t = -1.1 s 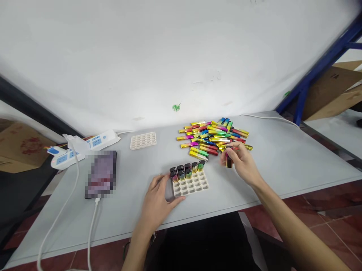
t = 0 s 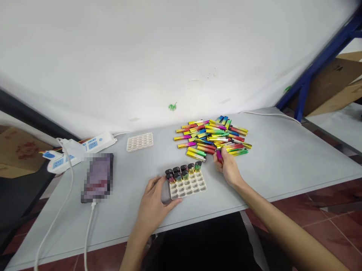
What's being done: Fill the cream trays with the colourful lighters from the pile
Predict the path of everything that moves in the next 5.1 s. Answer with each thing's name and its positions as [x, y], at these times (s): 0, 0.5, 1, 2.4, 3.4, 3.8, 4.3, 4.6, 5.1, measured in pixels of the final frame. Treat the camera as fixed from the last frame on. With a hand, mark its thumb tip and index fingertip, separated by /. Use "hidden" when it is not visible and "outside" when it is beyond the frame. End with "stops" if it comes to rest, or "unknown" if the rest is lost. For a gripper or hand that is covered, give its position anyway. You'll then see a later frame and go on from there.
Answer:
magenta and gold lighter: [219, 156] [220, 157] [221, 158] [193, 172] stops

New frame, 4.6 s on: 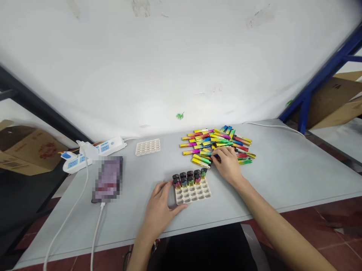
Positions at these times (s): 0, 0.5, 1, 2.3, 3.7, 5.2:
yellow lighter: [200, 163] [200, 163] [200, 163] hidden [211, 175] [204, 178]
right hand: [214, 156]/[211, 155] [211, 162]/[209, 163] [210, 166]/[210, 164] unknown

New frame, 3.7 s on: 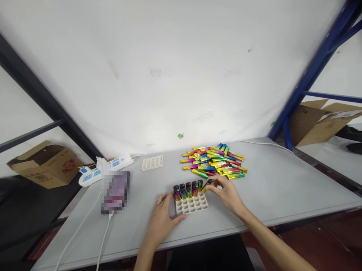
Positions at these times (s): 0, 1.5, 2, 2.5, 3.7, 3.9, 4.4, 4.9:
blue and gold lighter: [208, 171] hidden [212, 163] [212, 170] [214, 172] [212, 172] [213, 177] [183, 200]
right hand: [206, 186]/[209, 184] [210, 167]/[210, 166] [211, 161]/[207, 162] [212, 164]/[208, 175] [214, 164]/[215, 179] [212, 164]/[207, 177] [212, 172]/[214, 174] [183, 203]/[181, 198]

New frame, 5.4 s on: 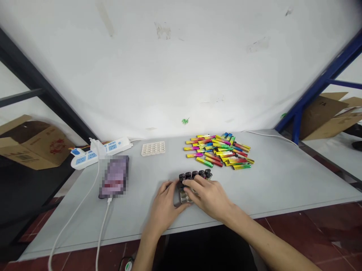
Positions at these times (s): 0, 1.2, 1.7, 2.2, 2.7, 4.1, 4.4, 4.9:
green and gold lighter: [204, 162] [207, 163] [215, 161] [224, 160] [225, 160] [218, 163] [205, 174] [192, 184]
right hand: [187, 188]/[185, 183] [211, 165]/[212, 164] unknown

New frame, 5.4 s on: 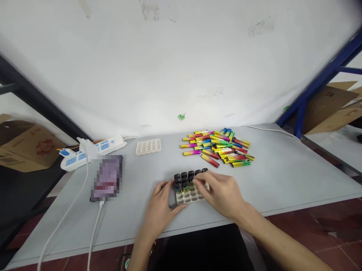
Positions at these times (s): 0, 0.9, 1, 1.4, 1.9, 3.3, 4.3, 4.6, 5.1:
red and gold lighter: [210, 160] [219, 152] [214, 153] [213, 156] [219, 162] [204, 178] [193, 185] stops
red and gold lighter: [211, 154] [211, 154] [211, 154] [211, 154] [211, 154] [211, 154] [211, 154] [213, 154] [221, 156]
right hand: [197, 180]/[197, 180] [216, 149]/[217, 151] [215, 148]/[212, 152] [213, 154]/[209, 160] [219, 153]/[219, 168] [208, 182]/[211, 173] [215, 154]/[216, 155] [217, 157]/[218, 156] [221, 150]/[218, 158]

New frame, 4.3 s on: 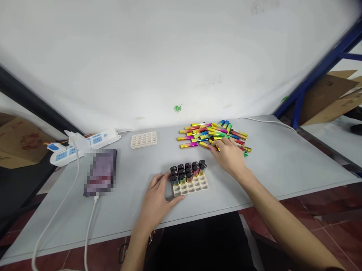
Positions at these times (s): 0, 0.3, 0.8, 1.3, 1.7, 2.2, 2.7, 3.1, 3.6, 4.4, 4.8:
red and gold lighter: [206, 145] [210, 146] [218, 148] [222, 151] [223, 151] [220, 154] [212, 167] [199, 175] stops
red and gold lighter: hidden hidden hidden hidden hidden hidden hidden hidden hidden [236, 143] [217, 146]
right hand: [212, 146]/[214, 147] [214, 149]/[215, 148] [219, 142]/[215, 150] [221, 143]/[222, 158] [223, 141]/[223, 158] [222, 143]/[215, 156] [216, 169]/[217, 164] [202, 180]/[200, 174] [205, 177]/[204, 170] [240, 134]/[237, 138] [216, 136]/[212, 140]

